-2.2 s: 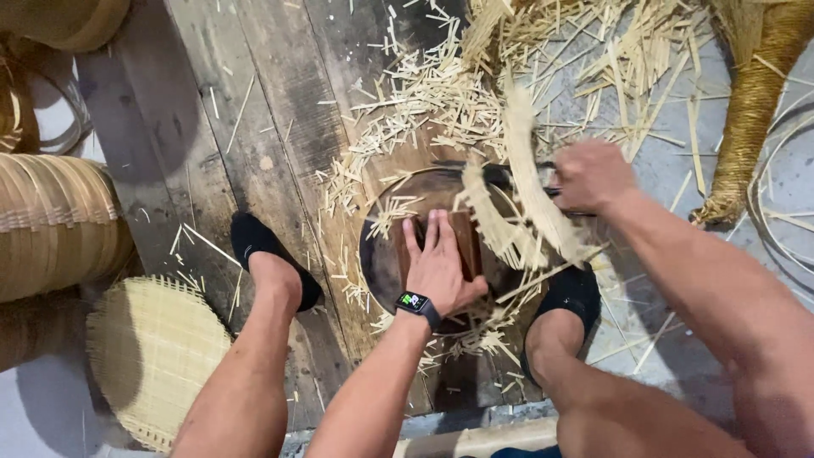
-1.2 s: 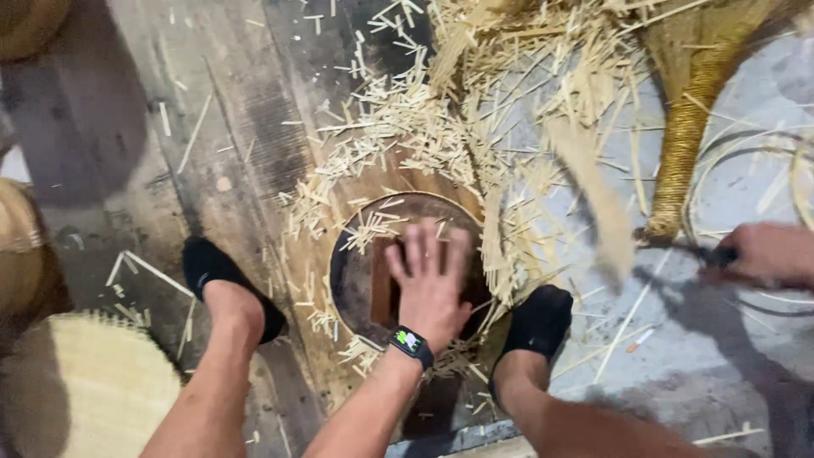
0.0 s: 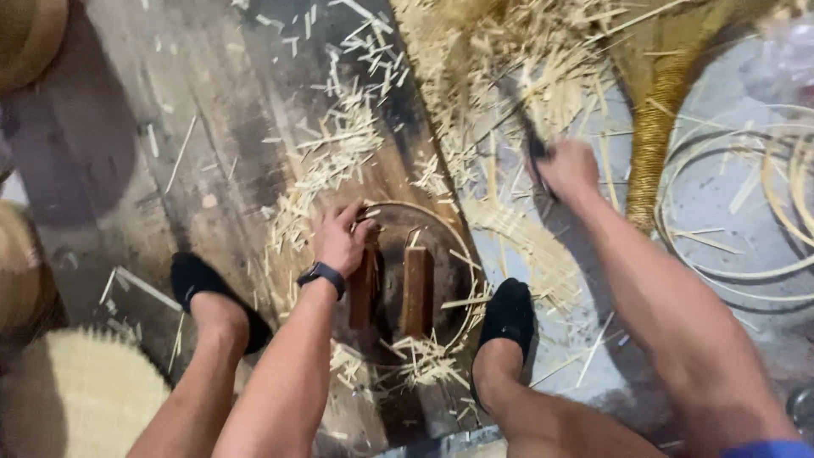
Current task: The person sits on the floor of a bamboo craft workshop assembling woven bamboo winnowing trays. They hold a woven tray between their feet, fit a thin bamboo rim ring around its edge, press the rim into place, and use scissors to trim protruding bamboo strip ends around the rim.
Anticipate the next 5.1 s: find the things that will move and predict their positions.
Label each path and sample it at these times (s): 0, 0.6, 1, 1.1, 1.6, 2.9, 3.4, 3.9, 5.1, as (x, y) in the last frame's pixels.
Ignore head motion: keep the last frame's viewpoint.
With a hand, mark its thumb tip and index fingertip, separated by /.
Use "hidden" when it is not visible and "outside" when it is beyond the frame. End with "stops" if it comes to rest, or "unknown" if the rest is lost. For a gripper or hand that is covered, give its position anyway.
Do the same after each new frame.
black-handled scissors: (533, 140) (629, 126) (593, 237) stops
dark round wooden mold with two handles: (397, 282) (408, 288) (409, 276) (411, 274) (409, 275) (406, 232) (411, 230) (410, 248) (548, 234)
rimmed woven bamboo tray: (397, 282) (408, 289) (409, 277) (411, 275) (407, 277) (406, 235) (411, 234) hidden (339, 240)
long curved woven bamboo offcut: (534, 248) (642, 57) (541, 133) stops
left hand: (367, 222)/(357, 203) (393, 223)/(389, 201) (412, 201)/(398, 199) (417, 198)/(407, 198) (416, 198)/(405, 190) unknown
right hand: (527, 168)/(546, 169) (621, 165)/(635, 176) (521, 257)/(538, 237) (483, 259)/(492, 248) (472, 256)/(481, 258) (488, 221)/(494, 221) (489, 249)/(497, 248) (413, 242)/(446, 197) (568, 277)/(556, 214)

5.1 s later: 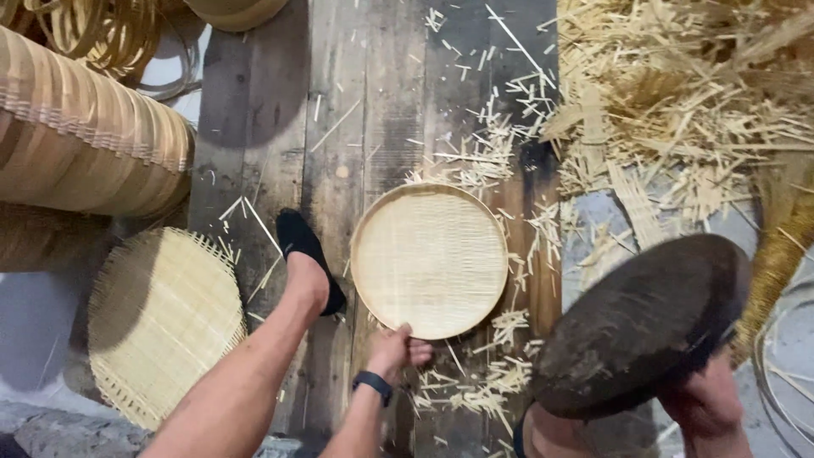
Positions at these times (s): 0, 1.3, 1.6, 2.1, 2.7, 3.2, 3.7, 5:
dark round wooden mold with two handles: (642, 324) (417, 257) (417, 257) (417, 257) hidden hidden hidden hidden
rimmed woven bamboo tray: (430, 261) hidden hidden hidden hidden hidden (396, 15) (396, 15)
round woven bamboo mat: (165, 324) (151, 315) (153, 332) (31, 324) (472, 250) (456, 270) (446, 282) (458, 254)
thin bamboo rim ring: outside outside outside outside outside outside outside (594, 262)
left hand: (403, 323)/(412, 327) (225, 329)/(223, 326) (244, 296)/(210, 305) (211, 287)/(225, 283) (356, 188)/(332, 173) (376, 275)/(370, 269) (377, 287)/(370, 282) (437, 198)/(437, 229)
right hand: (670, 368)/(665, 307) (511, 308)/(506, 339) (553, 329)/(553, 346) (541, 310)/(545, 318) (549, 298)/(555, 288) (543, 290)/(545, 284) (697, 340)/(731, 332) (726, 183)/(693, 217)

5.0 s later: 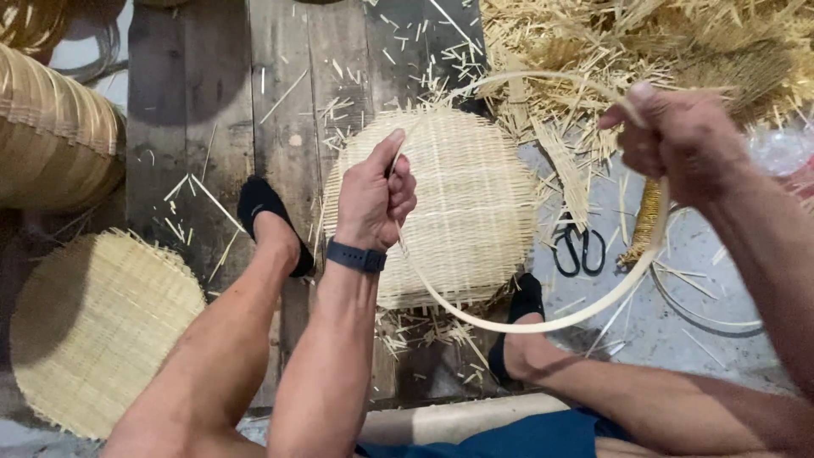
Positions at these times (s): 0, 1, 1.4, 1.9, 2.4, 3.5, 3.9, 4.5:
round woven bamboo mat: (432, 207) (432, 207) (432, 207) (432, 207) (432, 207) (422, 203) (420, 209) (414, 197)
thin bamboo rim ring: (530, 201) (455, 183) (422, 223) (414, 225) (419, 230) (423, 243) (421, 263) (417, 241)
left hand: (395, 136)/(399, 167) (324, 168)/(334, 193) (338, 217)/(333, 212) (333, 228)/(331, 219) (338, 235)/(333, 232) (407, 145)/(405, 144) (406, 154)/(406, 155) (398, 131)/(382, 151)
right hand: (635, 88)/(611, 126) (585, 133)/(573, 166) (493, 194)/(497, 184) (480, 201)/(485, 195) (486, 200)/(492, 195) (398, 307)/(401, 251) (428, 189)/(430, 180) (438, 130)/(434, 139)

